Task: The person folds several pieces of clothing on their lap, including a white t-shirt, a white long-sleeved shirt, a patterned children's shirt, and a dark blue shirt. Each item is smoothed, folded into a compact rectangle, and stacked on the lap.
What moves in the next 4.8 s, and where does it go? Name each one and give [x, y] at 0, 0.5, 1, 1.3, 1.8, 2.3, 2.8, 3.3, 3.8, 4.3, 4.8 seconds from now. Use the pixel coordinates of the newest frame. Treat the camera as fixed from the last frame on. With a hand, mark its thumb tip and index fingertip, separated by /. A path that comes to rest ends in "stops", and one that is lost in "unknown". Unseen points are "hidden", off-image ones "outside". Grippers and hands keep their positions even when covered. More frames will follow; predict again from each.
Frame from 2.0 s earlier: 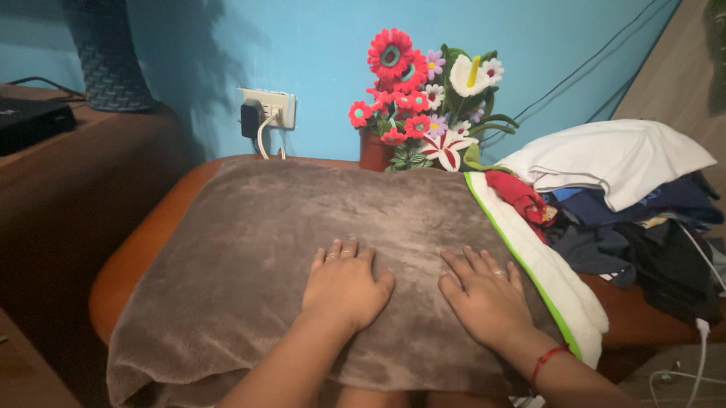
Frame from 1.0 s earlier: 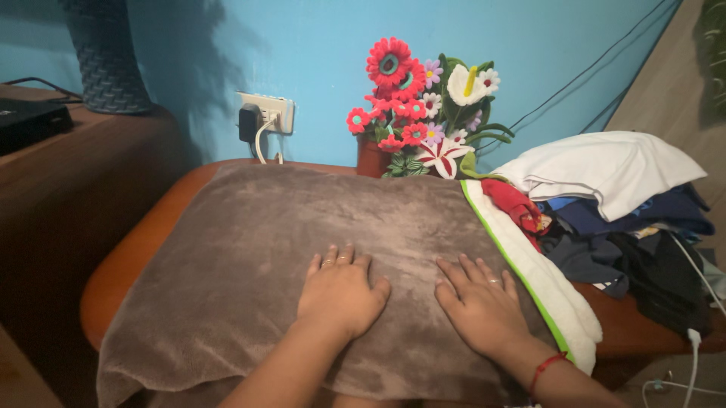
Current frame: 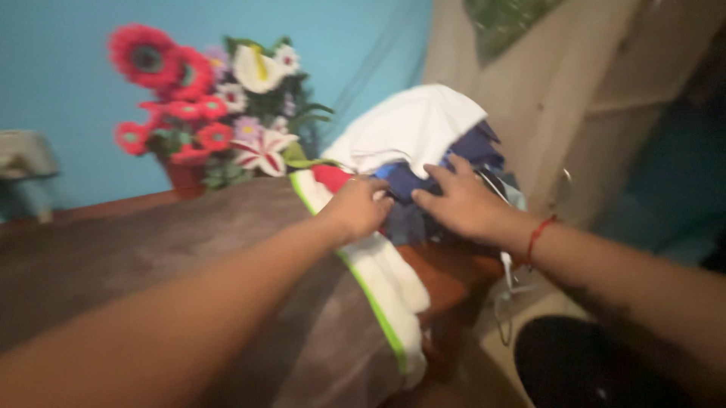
white t-shirt: [408, 127] [426, 126] [409, 132] [325, 140] [187, 237] [154, 187] [46, 321] outside [120, 397] [152, 400] [171, 302]
left hand: [391, 202]/[390, 188] [433, 154]/[423, 163] [390, 153]/[400, 162] [212, 136]/[263, 118] outside/[38, 219] outside outside outside outside outside outside
right hand: [418, 198]/[431, 168] [443, 203]/[441, 187] [469, 151]/[433, 164] [412, 109]/[367, 125] [346, 121]/[325, 124] [333, 82]/[312, 111] [332, 224]/[338, 235] [324, 257]/[344, 291] [356, 276]/[335, 239] [329, 249]/[363, 245] [329, 153]/[324, 168]

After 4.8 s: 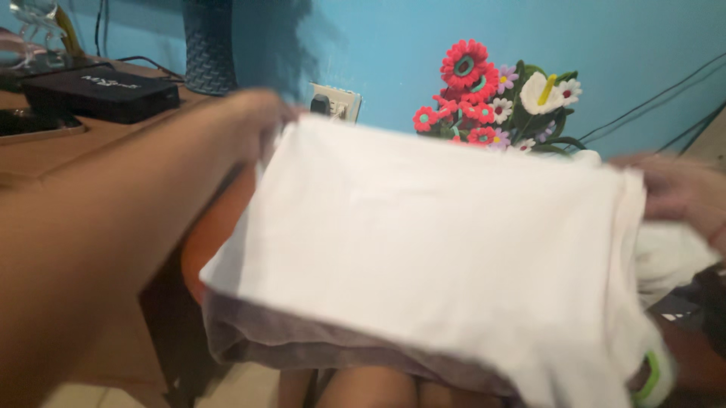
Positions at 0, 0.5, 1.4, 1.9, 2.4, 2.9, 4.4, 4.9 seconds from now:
white t-shirt: [437, 244] [473, 116] [423, 238] [421, 246] [426, 250] [427, 253] [423, 269] [400, 259]
left hand: [297, 112]/[309, 118] [269, 53]/[288, 32] [252, 186]/[251, 190] [249, 227]/[259, 214] [247, 233]/[246, 220] [250, 241]/[242, 224] [365, 252]/[381, 237] [489, 242]/[508, 266]
right hand: [581, 184]/[562, 196] [590, 179]/[574, 193] [579, 269]/[569, 257] [596, 275]/[583, 264] [613, 282]/[610, 269] [639, 296]/[641, 281] [557, 265]/[544, 248] [549, 265]/[549, 256]

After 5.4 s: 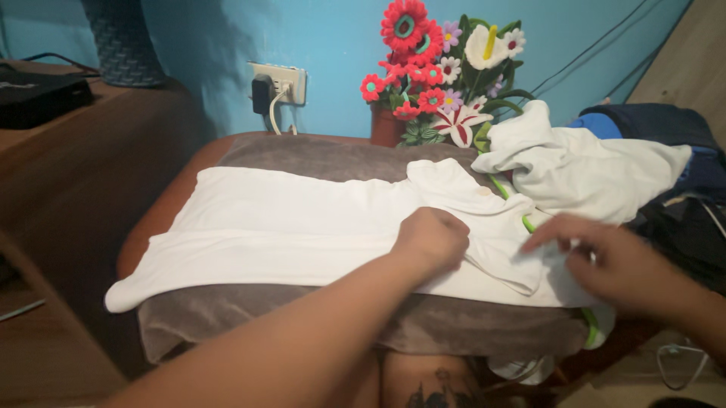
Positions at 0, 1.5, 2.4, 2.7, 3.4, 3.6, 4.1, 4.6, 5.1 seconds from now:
white t-shirt: [363, 232] [369, 242] [368, 227] [370, 225] [376, 243] [377, 244] [395, 249] [388, 246] [382, 251]
left hand: [468, 231]/[469, 236] [271, 183]/[269, 169] [215, 173]/[218, 164] [184, 173]/[193, 162] [177, 193]/[166, 192] [171, 188]/[160, 195] [306, 188]/[303, 184] [250, 201]/[238, 193] [286, 201]/[291, 173]
right hand: [568, 262]/[532, 247] [458, 205]/[467, 176] [485, 170]/[488, 160] [518, 166]/[509, 149] [544, 188]/[528, 188] [564, 199]/[546, 192] [522, 175]/[528, 195] [522, 191]/[518, 184] [477, 182]/[474, 169]

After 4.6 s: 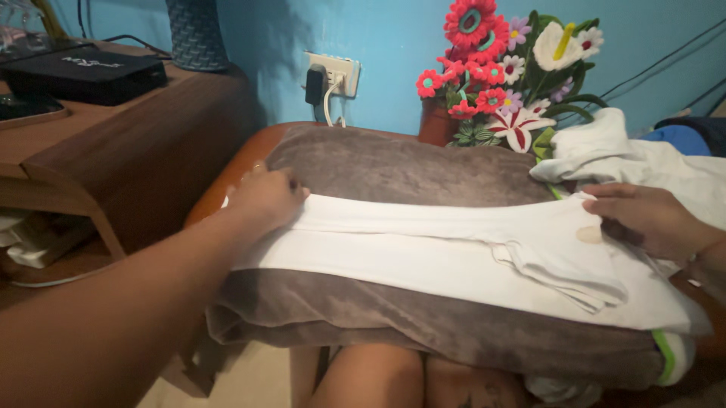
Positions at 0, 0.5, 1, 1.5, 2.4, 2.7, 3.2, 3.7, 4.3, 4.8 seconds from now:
white t-shirt: [437, 249] [432, 254] [429, 252] [412, 242] [453, 252] [459, 274] [418, 249] [407, 254] [467, 261] [514, 268]
left hand: [305, 192]/[293, 183] [340, 195]/[346, 167] [347, 214]/[334, 192] [256, 200]/[225, 211] [283, 159]/[285, 167] [427, 167]/[416, 161] [350, 198]/[335, 180] [345, 222]/[350, 207] [357, 233]/[341, 198] [436, 172]/[415, 138]
right hand: [587, 204]/[581, 196] [539, 191]/[535, 177] [520, 241]/[531, 218] [456, 229]/[462, 201] [352, 191]/[343, 187] [426, 152]/[402, 170] [402, 215]/[386, 217] [394, 236]/[396, 200] [367, 257]/[351, 223] [393, 234]/[399, 218]

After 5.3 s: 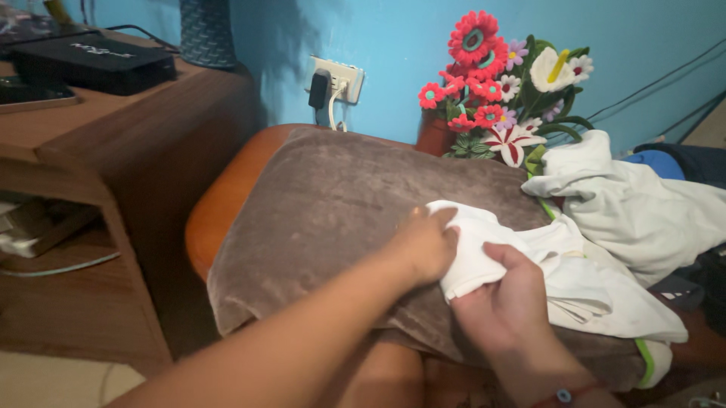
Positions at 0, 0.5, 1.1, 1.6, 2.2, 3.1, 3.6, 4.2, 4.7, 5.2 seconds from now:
white t-shirt: [544, 266] [544, 253] [507, 272] [496, 221] [479, 249] [479, 273] [452, 253] [439, 262] [435, 255] [483, 219]
left hand: [453, 230]/[450, 210] [469, 251]/[443, 220] [458, 257]/[442, 224] [501, 180]/[473, 163] [421, 200]/[409, 205] [470, 237]/[466, 229] [458, 273]/[448, 240] [422, 224]/[405, 216] [415, 206]/[418, 188] [425, 174]/[426, 183]
right hand: [488, 244]/[469, 219] [518, 254]/[486, 235] [519, 251]/[529, 220] [484, 259]/[498, 189] [515, 237]/[478, 230] [491, 259]/[505, 227] [468, 260]/[455, 238] [467, 279]/[460, 243] [456, 307]/[443, 235] [527, 178]/[501, 198]

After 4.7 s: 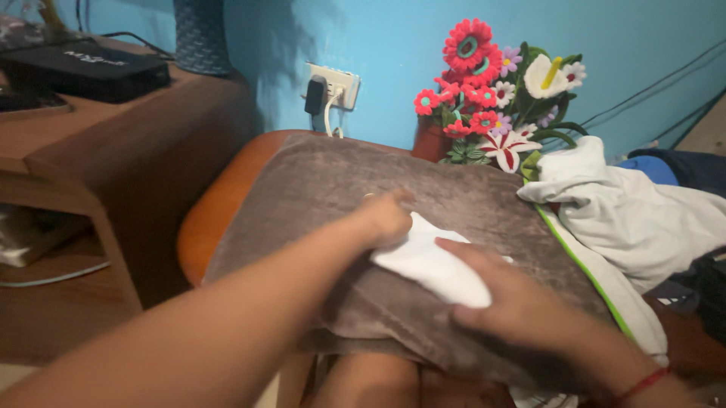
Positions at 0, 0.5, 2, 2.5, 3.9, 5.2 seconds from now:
white t-shirt: [433, 261] [481, 224] [323, 161] stops
off-white long-sleeved shirt: [624, 212] [624, 212] [624, 212] [624, 212] [584, 218] [473, 146]
left hand: [414, 212]/[417, 194] [423, 180]/[424, 190] [408, 215]/[413, 181] [567, 230]/[564, 207] [592, 30]/outside [293, 80]/[310, 55]
right hand: [455, 313]/[441, 241] [524, 183]/[499, 204] [409, 208]/[401, 196] [673, 259]/[667, 262] [589, 175]/[582, 173] [617, 205]/[606, 185]

